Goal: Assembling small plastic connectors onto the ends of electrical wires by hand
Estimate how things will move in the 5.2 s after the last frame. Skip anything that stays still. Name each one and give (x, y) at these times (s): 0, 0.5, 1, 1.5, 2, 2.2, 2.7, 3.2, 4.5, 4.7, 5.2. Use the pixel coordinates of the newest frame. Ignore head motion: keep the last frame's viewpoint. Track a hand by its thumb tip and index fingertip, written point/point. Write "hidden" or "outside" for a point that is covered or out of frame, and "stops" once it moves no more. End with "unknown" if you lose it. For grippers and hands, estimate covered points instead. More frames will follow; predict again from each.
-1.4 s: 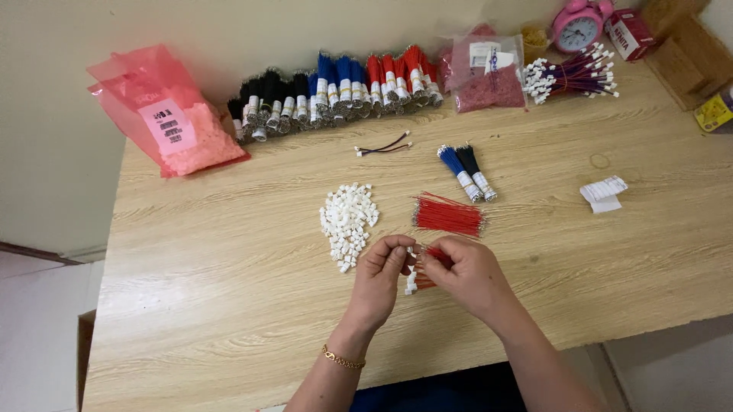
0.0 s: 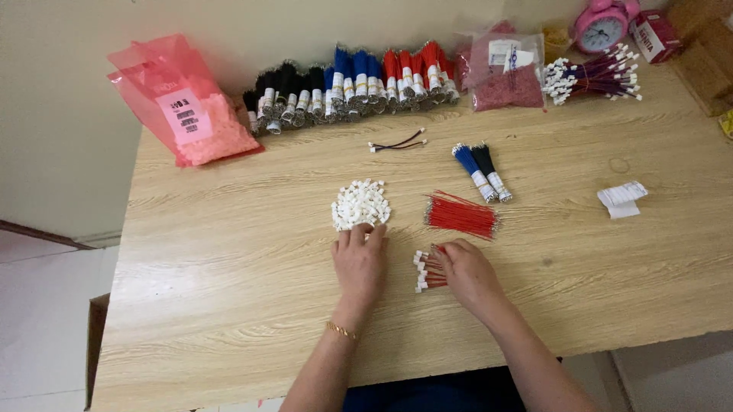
small bunch of red wires: (441, 250) (447, 234) (440, 241) (446, 242) (446, 245) (445, 245) (436, 250) (439, 245) (441, 239) (443, 239) (450, 243)
left hand: (384, 241)/(384, 230) (399, 234)/(397, 228) (426, 245)/(430, 240) (412, 234)/(416, 232) (411, 239)/(417, 238) (414, 242)/(417, 239) (418, 245)/(419, 244) (386, 224)/(381, 216) (426, 239)/(430, 235) (425, 238)/(427, 234) (419, 244)/(424, 233)

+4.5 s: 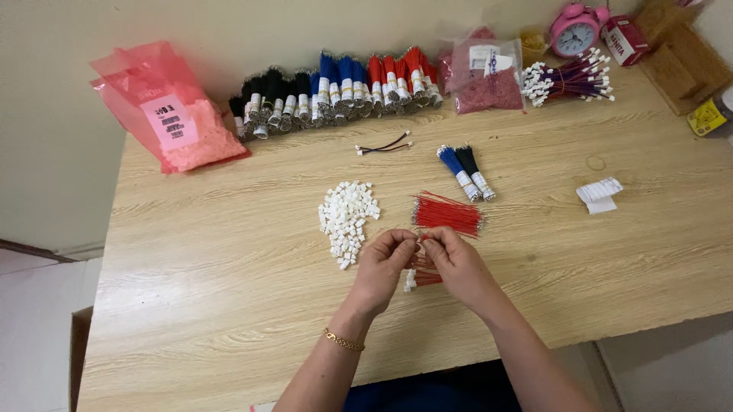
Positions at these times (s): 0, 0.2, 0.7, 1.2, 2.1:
small white plastic connector: (417, 239) (418, 238) (413, 243) (412, 242) (442, 228)
right hand: (428, 241)/(423, 244) (425, 241)/(422, 242) (425, 248)/(426, 248) (419, 255)/(424, 254) (423, 245)/(425, 245)

